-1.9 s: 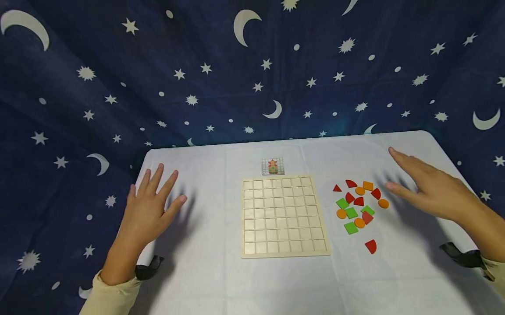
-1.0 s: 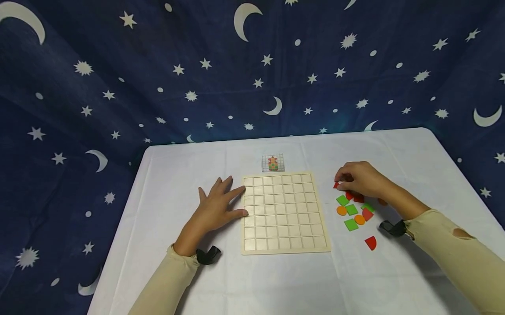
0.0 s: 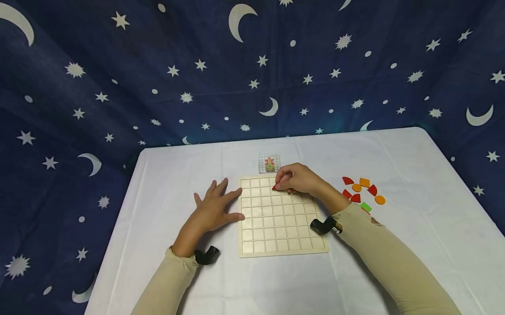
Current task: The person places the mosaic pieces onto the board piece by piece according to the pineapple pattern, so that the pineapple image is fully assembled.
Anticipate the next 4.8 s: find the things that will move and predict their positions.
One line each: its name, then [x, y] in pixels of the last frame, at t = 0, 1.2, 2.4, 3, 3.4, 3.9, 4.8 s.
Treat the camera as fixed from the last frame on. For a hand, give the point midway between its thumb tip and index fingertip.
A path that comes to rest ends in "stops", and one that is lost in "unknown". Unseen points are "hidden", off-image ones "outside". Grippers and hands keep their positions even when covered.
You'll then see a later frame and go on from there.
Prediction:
orange square tile: [365, 182] [365, 182] [363, 182] [343, 180] [317, 185] [293, 193] [280, 199]
right hand: [277, 186] [285, 178] [367, 183] [347, 178] [320, 183] [297, 191] [283, 198]

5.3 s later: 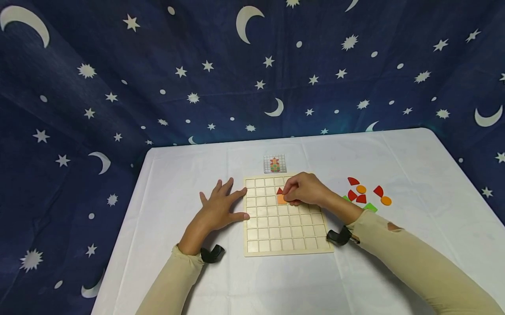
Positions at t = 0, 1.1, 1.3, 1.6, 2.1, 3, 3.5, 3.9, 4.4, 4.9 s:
red quarter-circle tile: [353, 181] [353, 181] [353, 181] [353, 181] [352, 181] [314, 190] [295, 199] stops
right hand: [286, 199] [298, 193] [316, 182] [341, 177] [352, 181] [318, 188] [298, 197] stops

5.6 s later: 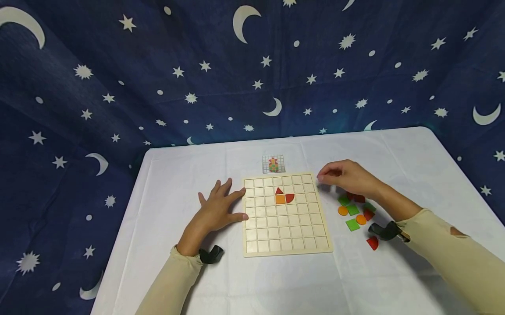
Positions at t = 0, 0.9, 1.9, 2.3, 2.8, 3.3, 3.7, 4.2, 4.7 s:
red quarter-circle tile: [377, 190] [378, 190] [327, 182] [291, 190] [271, 198] stops
right hand: [320, 180] [381, 190] [328, 185] [294, 190] [273, 198] [272, 200] [271, 201] [281, 192] [333, 174]

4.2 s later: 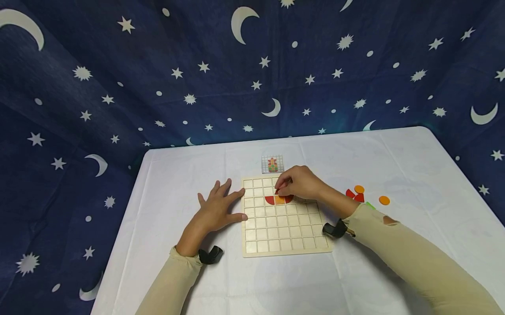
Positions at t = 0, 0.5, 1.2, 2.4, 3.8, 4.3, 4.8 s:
orange circle tile: [359, 189] [359, 189] [359, 189] [319, 194] [281, 210] stops
right hand: [280, 192] [332, 174] [360, 190] [321, 194] [286, 212] [286, 211] [324, 187]

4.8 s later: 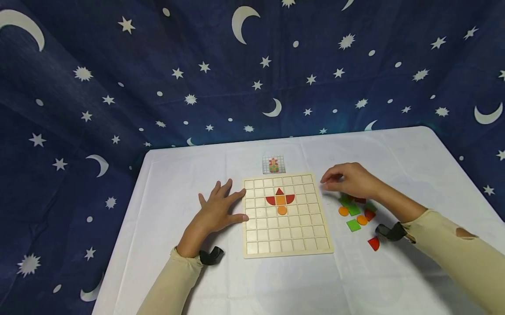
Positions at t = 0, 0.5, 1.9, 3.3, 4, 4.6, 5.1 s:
red quarter-circle tile: hidden [351, 195] [294, 208] stops
red quarter-circle tile: [361, 200] [361, 200] [361, 200] hidden [360, 200] [317, 194] [280, 208]
right hand: [325, 188] [354, 195] [297, 207] [335, 197] [363, 203] [319, 195] [282, 206]

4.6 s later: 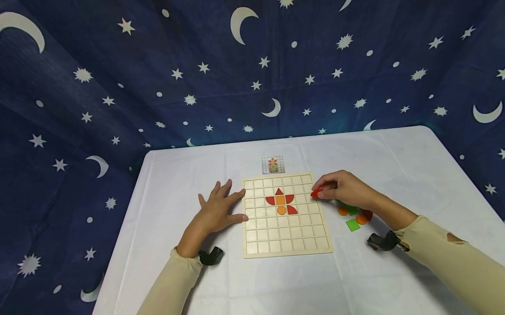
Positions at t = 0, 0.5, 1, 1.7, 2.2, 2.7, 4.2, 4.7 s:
red quarter-circle tile: [316, 193] [279, 207] [271, 211] stops
green square tile: [353, 211] [353, 211] [353, 211] [353, 211] [353, 211] [352, 209] [296, 212] [283, 222]
right hand: [318, 194] [281, 206] [274, 211] [278, 210] [317, 195] [353, 207] [300, 212] [287, 220]

